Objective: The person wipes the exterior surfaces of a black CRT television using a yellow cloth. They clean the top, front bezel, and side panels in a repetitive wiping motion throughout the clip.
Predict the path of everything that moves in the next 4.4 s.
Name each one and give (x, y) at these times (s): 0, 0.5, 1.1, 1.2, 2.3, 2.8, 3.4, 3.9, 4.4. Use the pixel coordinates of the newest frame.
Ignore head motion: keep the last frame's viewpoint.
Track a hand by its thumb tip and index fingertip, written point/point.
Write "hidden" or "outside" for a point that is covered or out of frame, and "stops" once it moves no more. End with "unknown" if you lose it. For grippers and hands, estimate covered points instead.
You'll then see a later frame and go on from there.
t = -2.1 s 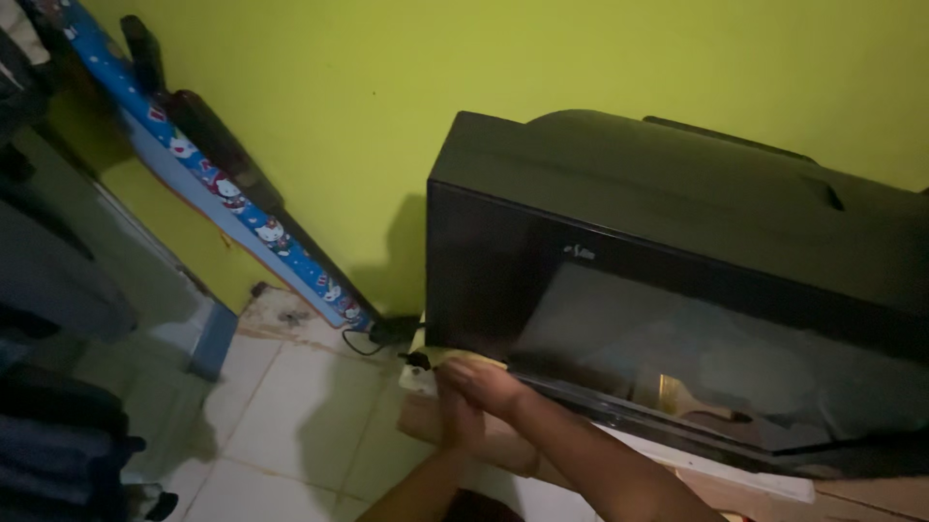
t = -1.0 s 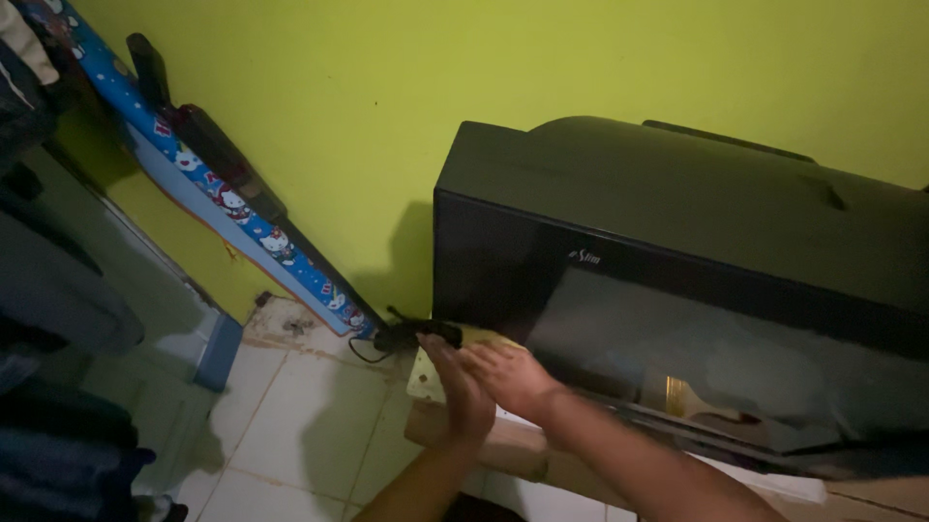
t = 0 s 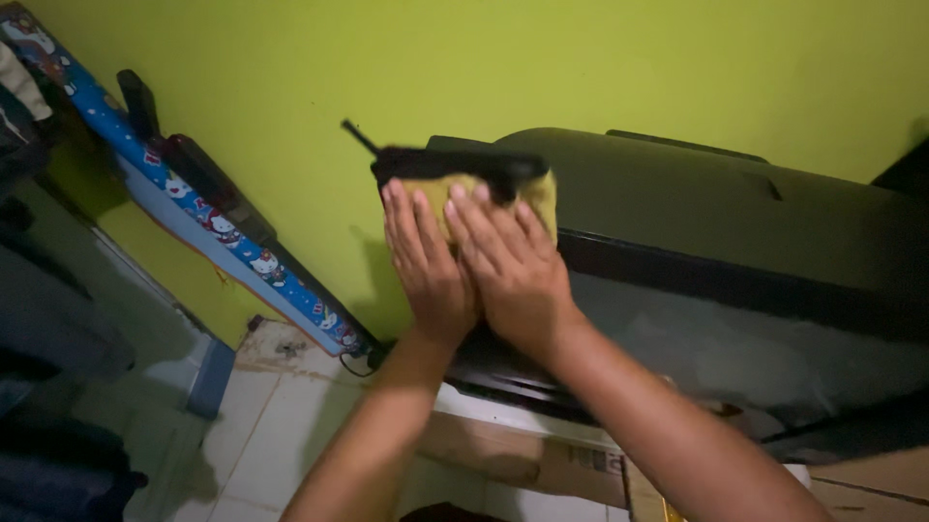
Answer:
yellow cloth with black trim: (464, 200) (469, 169) (567, 183) (596, 189) (918, 265) outside outside outside outside
left hand: (464, 232)/(416, 191) (460, 184)/(458, 151) (563, 209)/(565, 174) (590, 219)/(592, 178) (916, 302)/(915, 248) outside outside outside outside
right hand: (478, 257)/(455, 204) (468, 206)/(471, 164) (569, 224)/(572, 185) (596, 227)/(601, 190) outside outside outside outside outside

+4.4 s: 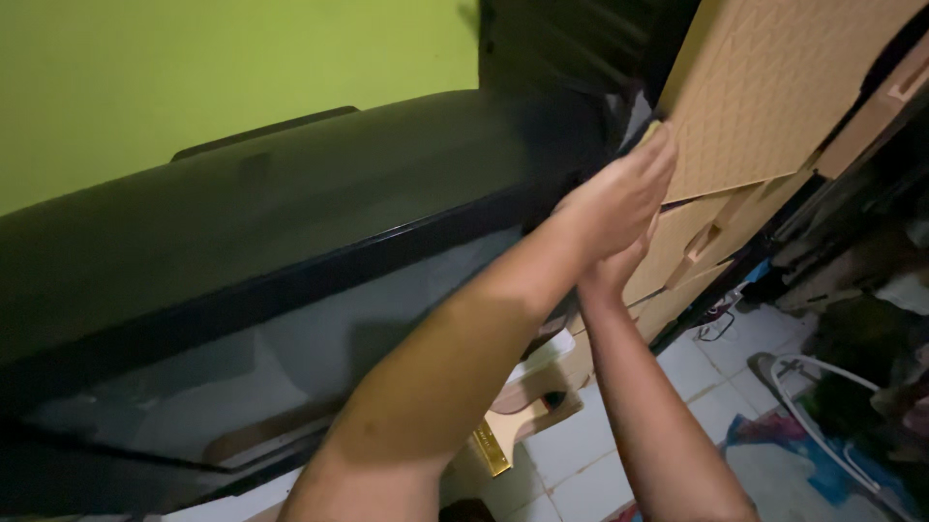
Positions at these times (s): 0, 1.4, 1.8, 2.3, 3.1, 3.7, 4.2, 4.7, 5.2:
yellow cloth with black trim: (634, 148) (563, 330) (549, 338) (574, 304) (624, 162) (578, 124) (563, 126) (498, 151) (408, 177)
left hand: (635, 216)/(646, 167) (535, 380)/(569, 342) (528, 382)/(561, 351) (542, 344)/(580, 316) (585, 195)/(640, 169) (610, 141)/(585, 133) (584, 144)/(564, 132) (510, 168)/(478, 137) (429, 184)/(390, 163)
right hand: (587, 208)/(632, 179) (570, 346)/(570, 334) (522, 366)/(556, 339) (554, 318)/(579, 300) (587, 208)/(609, 177) (599, 126)/(577, 109) (580, 122)/(564, 113) (511, 151)/(491, 133) (418, 178)/(403, 160)

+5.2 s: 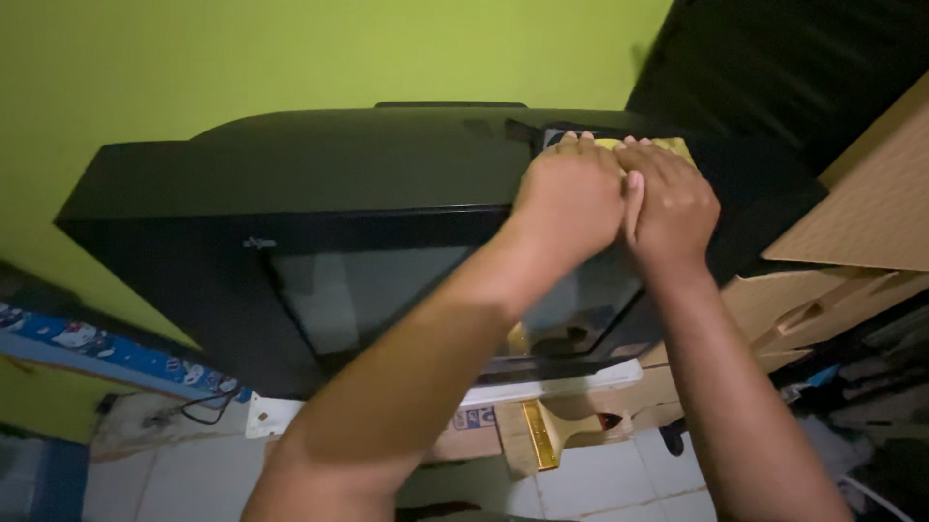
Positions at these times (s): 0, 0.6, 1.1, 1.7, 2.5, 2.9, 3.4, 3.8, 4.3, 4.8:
yellow cloth with black trim: (617, 167) (505, 167) (403, 166) (243, 175) (105, 178) (119, 208) (238, 317) (263, 357) (197, 318) (93, 229)
left hand: (632, 178)/(596, 153) (492, 190)/(485, 156) (392, 198)/(380, 158) (224, 199)/(208, 152) (63, 234)/(43, 197) (136, 297)/(126, 270) (234, 376)/(236, 367) (266, 410)/(263, 400) (211, 360)/(170, 324) (139, 297)/(77, 252)
right hand: (636, 168)/(623, 151) (516, 177)/(509, 156) (406, 179)/(406, 158) (237, 190)/(241, 154) (41, 231)/(24, 169) (78, 296)/(49, 257) (220, 377)/(202, 353) (249, 407)/(235, 386) (231, 363)/(200, 344) (106, 285)/(77, 252)

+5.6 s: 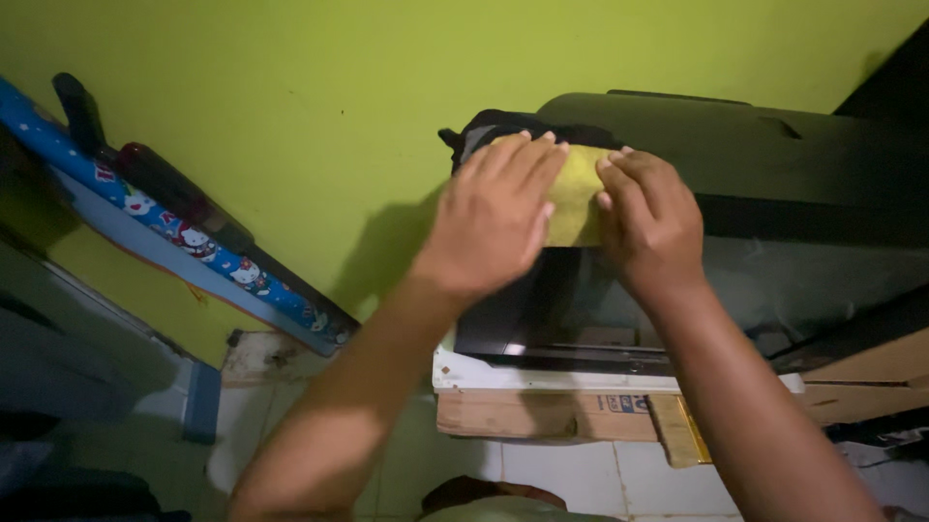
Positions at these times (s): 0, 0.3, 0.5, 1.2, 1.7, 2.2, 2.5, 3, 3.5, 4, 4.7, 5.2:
yellow cloth with black trim: (552, 181) (542, 179) (532, 191) (515, 279) (495, 340) (494, 364) (497, 361) (514, 298) (552, 192) (552, 176) (596, 184) (698, 199)
left hand: (547, 207)/(560, 146) (545, 218)/(556, 166) (531, 225)/(541, 178) (509, 296)/(518, 267) (468, 361)/(492, 334) (470, 390)/(491, 362) (484, 388)/(492, 352) (509, 317)/(519, 279) (551, 212)/(562, 155) (557, 181)/(563, 144) (601, 191)/(607, 154) (708, 209)/(710, 165)
right hand: (602, 190)/(601, 166) (570, 207)/(586, 149) (544, 222)/(558, 172) (520, 293)/(528, 263) (521, 363)/(505, 334) (513, 404)/(500, 365) (519, 394)/(511, 356) (523, 314)/(532, 276) (586, 195)/(592, 139) (561, 180)/(576, 136) (603, 189)/(618, 146) (707, 203)/(720, 163)

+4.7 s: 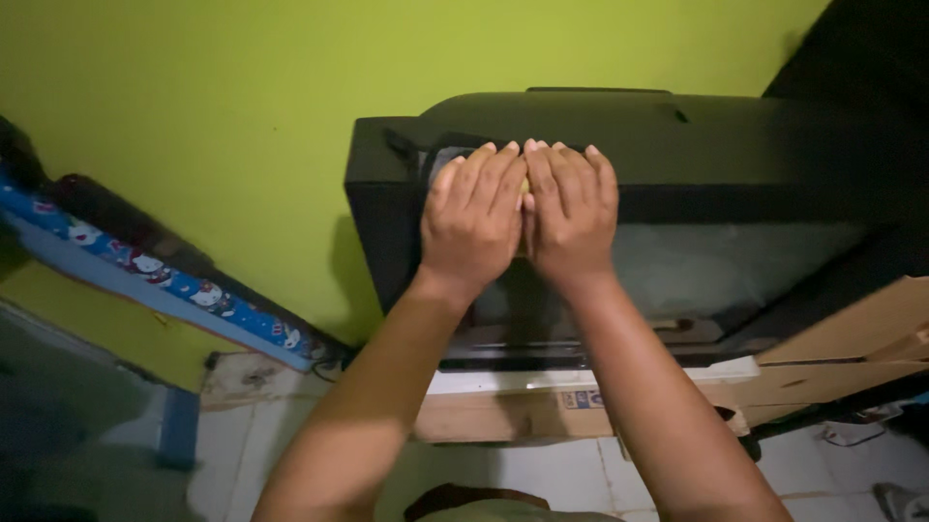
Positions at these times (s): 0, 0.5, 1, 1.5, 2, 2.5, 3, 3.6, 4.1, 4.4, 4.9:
yellow cloth with black trim: (515, 186) (618, 193) (752, 202) (863, 193) (921, 200) outside outside outside outside (907, 266) (803, 329)
left hand: (521, 193)/(521, 155) (629, 203)/(626, 158) (765, 216)/(765, 169) (849, 206)/(849, 152) (913, 209)/(916, 165) outside outside outside outside (888, 305)/outside (783, 359)/(852, 339)
right hand: (525, 190)/(534, 146) (629, 197)/(638, 155) (761, 203)/(765, 163) (894, 205)/(900, 156) outside outside outside outside (903, 254)/outside (832, 284)/(911, 275) (791, 343)/(842, 330)

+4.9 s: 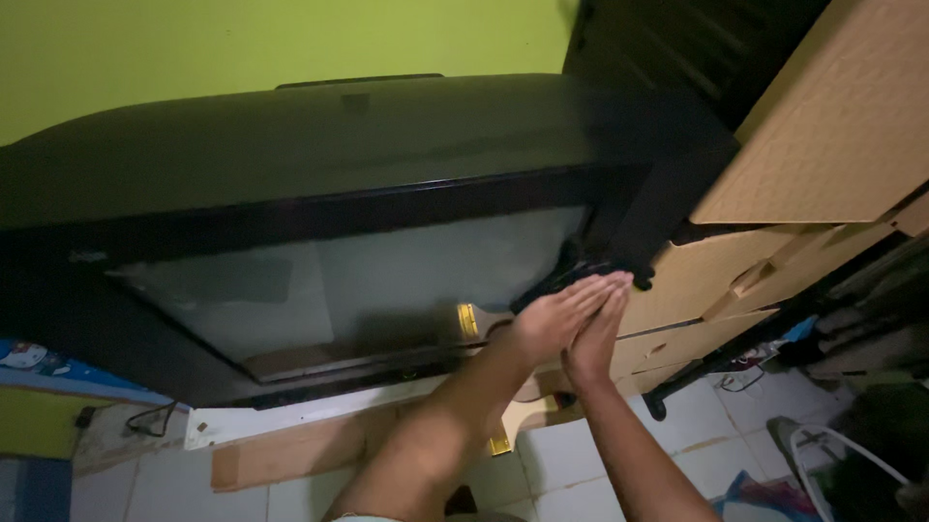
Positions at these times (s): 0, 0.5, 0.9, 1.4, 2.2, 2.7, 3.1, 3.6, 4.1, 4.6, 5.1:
yellow cloth with black trim: (588, 287) (548, 322) (548, 325) (585, 294) (652, 147) (583, 143) (509, 156) (381, 175) (245, 197) (84, 219) (164, 262)
left hand: (575, 320)/(621, 289) (539, 349)/(572, 327) (536, 360)/(563, 332) (569, 327)/(592, 293) (634, 216)/(662, 151) (559, 205)/(572, 136) (492, 221)/(501, 157) (360, 237)/(357, 177) (204, 244)/(203, 200) outside outside
right hand: (580, 302)/(625, 280) (553, 350)/(580, 323) (543, 360)/(576, 327) (558, 305)/(611, 288) (633, 155)/(695, 120) (552, 147)/(577, 128) (482, 160)/(505, 141) (366, 183)/(368, 154) (224, 221)/(227, 171) outside (124, 330)/(78, 309)

